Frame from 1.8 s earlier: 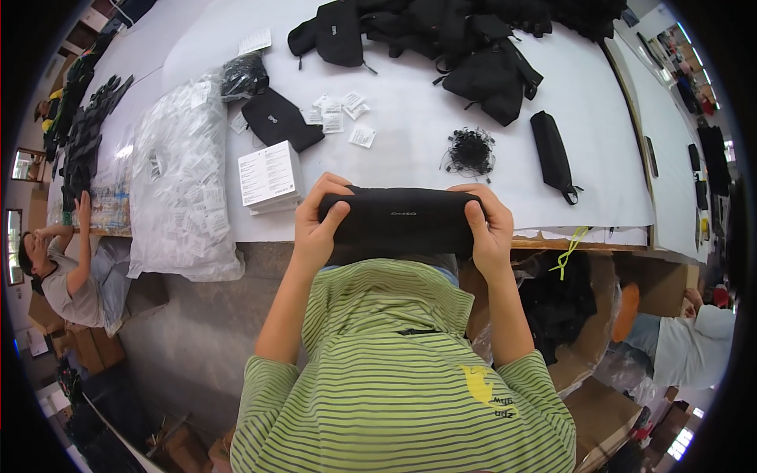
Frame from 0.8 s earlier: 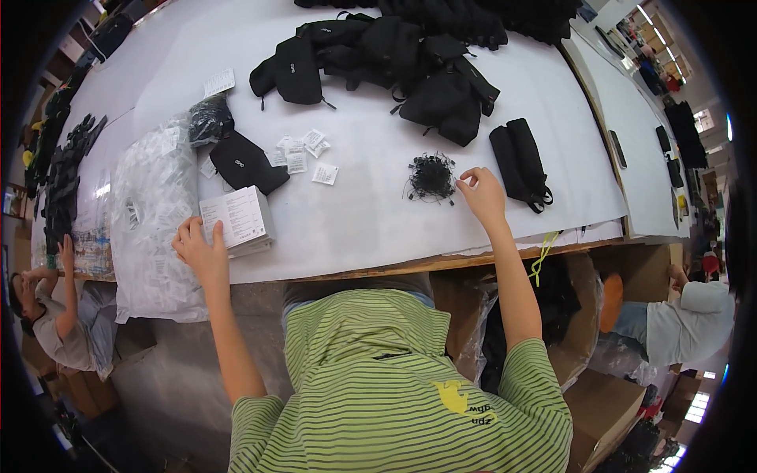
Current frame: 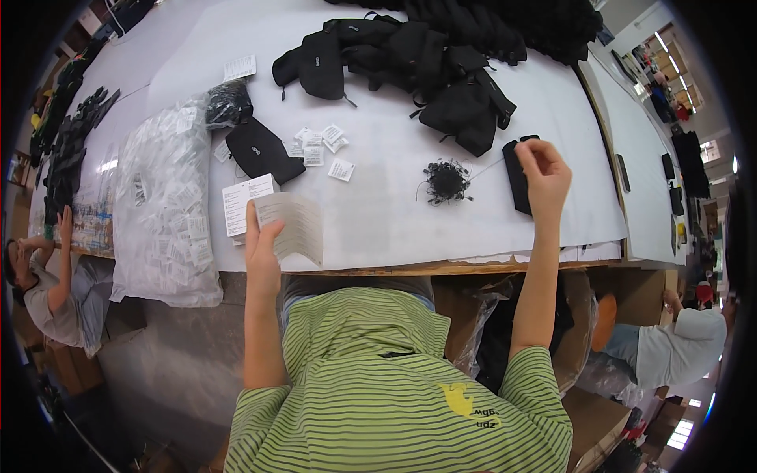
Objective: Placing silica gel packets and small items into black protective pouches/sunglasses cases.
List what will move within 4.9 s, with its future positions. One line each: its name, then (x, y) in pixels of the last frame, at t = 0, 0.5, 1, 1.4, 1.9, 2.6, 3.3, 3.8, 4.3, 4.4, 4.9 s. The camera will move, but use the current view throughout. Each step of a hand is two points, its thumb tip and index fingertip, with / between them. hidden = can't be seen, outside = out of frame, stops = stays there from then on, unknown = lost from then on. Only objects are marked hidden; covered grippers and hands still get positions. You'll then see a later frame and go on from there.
black zip pouch: (451, 109) (451, 109) (451, 109) (451, 109) (451, 109) (451, 111) (393, 137) (374, 185) stops
folded black and white hang tag: (287, 225) (348, 233) (364, 250) (374, 273) (411, 242) (414, 243) (410, 240) (394, 236) (391, 257) (403, 266) (402, 248)
black tag string: (497, 160) (431, 210) (398, 234) (395, 245) (424, 236) (432, 237) (421, 236) (391, 238) (381, 231) (405, 239) (404, 242)
left hand: (273, 221)/(262, 198) (364, 236)/(363, 214) (379, 243)/(372, 237) (381, 244)/(386, 249) (421, 159)/(419, 152) (415, 123)/(428, 104) (387, 181)/(390, 188) (383, 242)/(386, 234) (371, 230)/(371, 226) (367, 227)/(370, 225) (391, 246)/(393, 243)
right hand: (523, 146)/(523, 147) (431, 202)/(432, 199) (394, 237)/(399, 233) (396, 248)/(400, 242) (424, 241)/(426, 244) (425, 246)/(427, 248) (416, 242)/(418, 245) (396, 246)/(396, 241) (409, 243)/(411, 234) (422, 239)/(425, 231) (412, 239)/(413, 239)

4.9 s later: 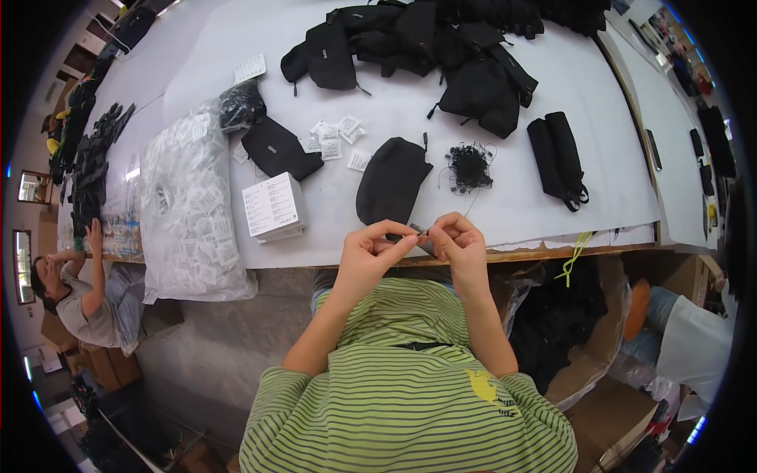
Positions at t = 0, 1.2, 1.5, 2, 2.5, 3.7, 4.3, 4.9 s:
black zip pouch: (392, 182) (392, 198) (396, 204) (416, 238) (394, 251) (379, 235) (385, 235) (389, 232)
folded black and white hang tag: (421, 241) (447, 291) (457, 285) (477, 314) (447, 305) hidden hidden hidden
black tag string: (423, 234) (433, 279) hidden hidden hidden hidden hidden hidden
left hand: (411, 239)/(413, 236) (438, 297)/(441, 289) (446, 306)/(450, 298) (386, 240)/(400, 227) (383, 267)/(401, 251) (370, 262)/(386, 240) (379, 253)/(382, 249) (376, 253)/(391, 239)
right hand: (432, 231)/(434, 230) (419, 205)/(407, 201) (423, 189)/(409, 190) (419, 225)/(411, 214) (414, 242)/(403, 231) (404, 226)/(396, 215) (406, 235)/(405, 231) (418, 232)/(417, 227)

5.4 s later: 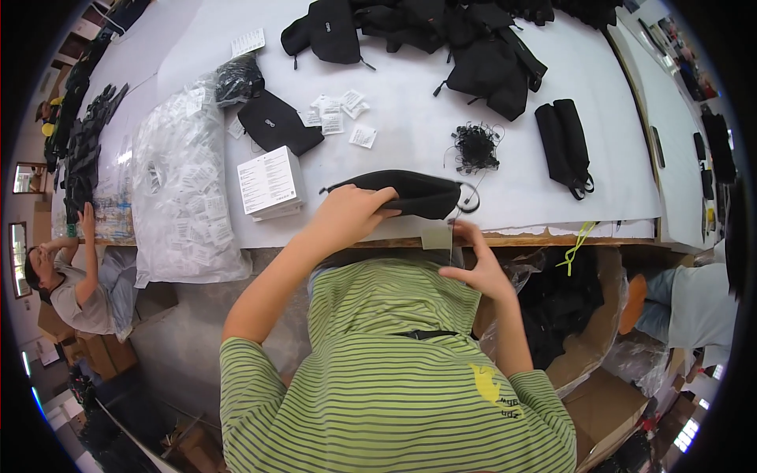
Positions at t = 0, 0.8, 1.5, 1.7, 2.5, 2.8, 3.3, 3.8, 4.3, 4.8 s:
black zip pouch: (400, 195) (381, 210) (402, 261) (382, 205) (394, 179) (395, 180) (395, 169) (350, 155) (385, 189) (384, 195)
folded black and white hang tag: (439, 241) (528, 195) (474, 174) (485, 164) hidden hidden hidden hidden hidden hidden
black tag string: (458, 213) (478, 194) (460, 214) (475, 203) hidden hidden hidden hidden hidden hidden
left hand: (389, 215)/(392, 201) (368, 220)/(363, 204) (387, 267)/(384, 253) (375, 225)/(382, 213) (380, 127)/(378, 122) (366, 140)/(365, 124) (379, 164)/(361, 133) (368, 161)/(364, 148) (399, 196)/(401, 177) (401, 196)/(407, 182)
right hand: (442, 268)/(455, 220) (528, 203)/(529, 200) (486, 163)/(475, 168) (494, 155)/(499, 182) (426, 195)/(438, 184) (427, 194)/(437, 185) (424, 188)/(437, 182) (432, 160)/(429, 161) (430, 150)/(415, 146) (422, 140)/(426, 133)

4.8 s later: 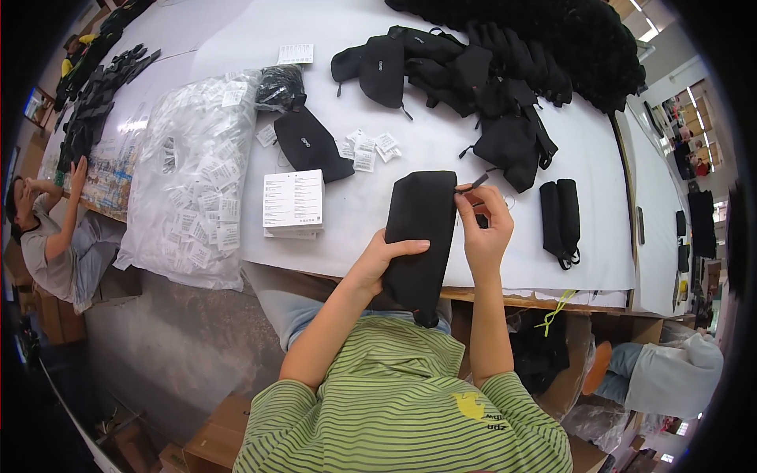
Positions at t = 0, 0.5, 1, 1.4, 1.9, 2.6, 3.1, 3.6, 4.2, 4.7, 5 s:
black zip pouch: (420, 240) (405, 231) (368, 213) (376, 218) (385, 212) (415, 257) (609, 201) (585, 220) stops
folded black and white hang tag: (292, 199) (292, 199) (292, 199) (292, 199) (292, 199) (292, 199) (292, 199) (292, 199) (292, 199) (289, 199) (332, 226)
black tag string: hidden hidden hidden hidden hidden hidden hidden hidden (512, 255) (504, 237) (500, 236)
left hand: (427, 244)/(429, 232) (409, 227)/(418, 224) (363, 203)/(378, 204) (375, 214)/(384, 208) (371, 203)/(377, 197) (381, 251)/(390, 231) outside outside (264, 195)/(240, 174) (277, 205)/(247, 184) (321, 226)/(305, 209)
right hand: (458, 197)/(463, 192) (439, 224)/(442, 220) (401, 282)/(404, 275) (405, 272)/(410, 266) (426, 264)/(429, 232) (468, 250)/(464, 237) (606, 235)/(615, 221) (505, 242)/(508, 238) (527, 273)/(533, 268) (508, 246)/(514, 243) (503, 241)/(503, 244)

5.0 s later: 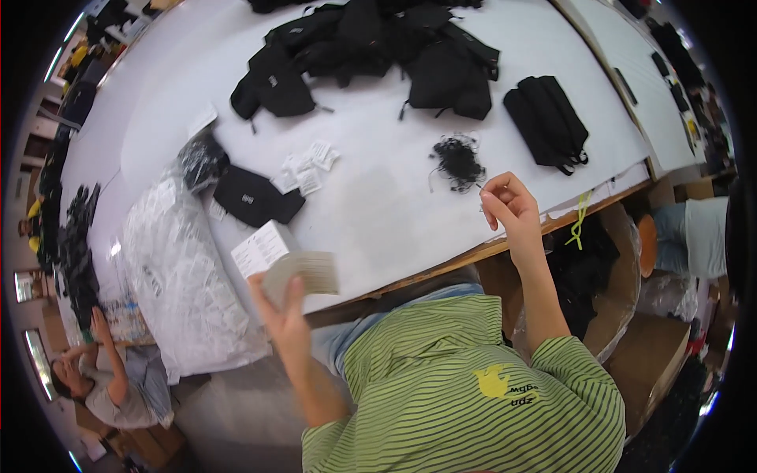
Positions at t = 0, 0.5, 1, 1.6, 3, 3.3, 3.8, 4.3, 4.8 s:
black zip pouch: hidden hidden hidden hidden hidden (395, 177) (390, 197) (407, 218) (405, 227)
bunch of black pouches: (343, 45) (343, 45) (343, 45) (343, 45) (370, 65) (363, 117) (368, 134) stops
folded black and white hang tag: (300, 276) (378, 280) (372, 283) (400, 303) (423, 226) (425, 227) (424, 238) (411, 293) (390, 295)
black tag string: (479, 189) (399, 258) (400, 264) (403, 275) (436, 196) (437, 202) (445, 218) (416, 279) (403, 283)
left hand: (297, 274)/(277, 264) (390, 277)/(379, 265) (379, 285)/(382, 263) (392, 277)/(396, 269) (355, 91)/(326, 79) (368, 177)/(325, 137) (359, 217)/(340, 206) (398, 279)/(371, 254) (395, 289)/(390, 280)
right hand: (484, 194)/(487, 196) (404, 264)/(406, 258) (410, 268)/(407, 261) (412, 274)/(413, 266) (439, 199)/(439, 205) (441, 201)/(442, 206) (444, 229)/(447, 233) (420, 286)/(425, 282) (410, 287)/(411, 284)

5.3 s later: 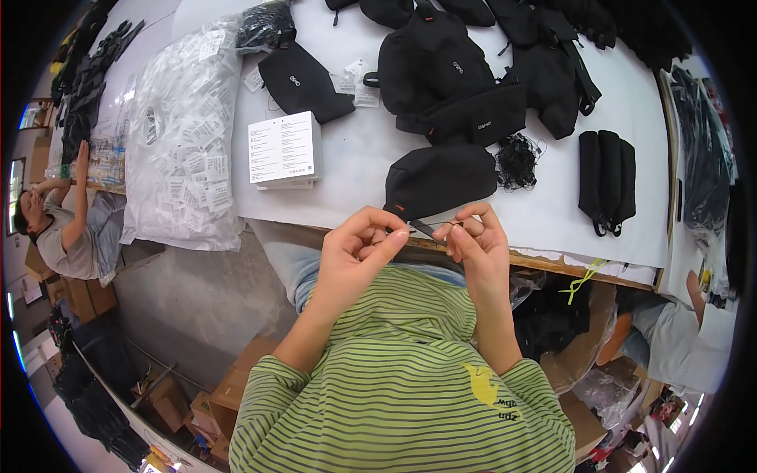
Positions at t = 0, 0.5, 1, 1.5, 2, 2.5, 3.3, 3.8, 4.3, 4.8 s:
black zip pouch: (441, 180) (441, 180) (441, 180) (448, 202) (444, 238) (433, 244) (419, 206) (386, 261) (427, 283) (424, 279)
folded black and white hang tag: (425, 229) (422, 229) (421, 235) (465, 277) (481, 304) (494, 327) (483, 225) (535, 226) (510, 203) (496, 206)
black tag string: (431, 225) (425, 238) (427, 252) (463, 308) hidden hidden (474, 196) (480, 228) (491, 233) (482, 230)
left hand: (400, 232)/(399, 230) (414, 245)/(410, 241) (421, 257)/(416, 251) (455, 315)/(455, 307) (407, 247)/(440, 240) (403, 255)/(423, 243) (396, 223)/(384, 213) (373, 279)/(365, 271) (411, 304)/(394, 290) (409, 302)/(395, 286)
right hand: (454, 228)/(460, 220) (435, 237)/(433, 235) (433, 248)/(432, 247) (464, 219)/(451, 212) (454, 250)/(469, 248) (449, 252)/(459, 246) (477, 215)/(463, 203) (526, 226)/(527, 214) (516, 201)/(495, 206) (506, 200)/(487, 209)

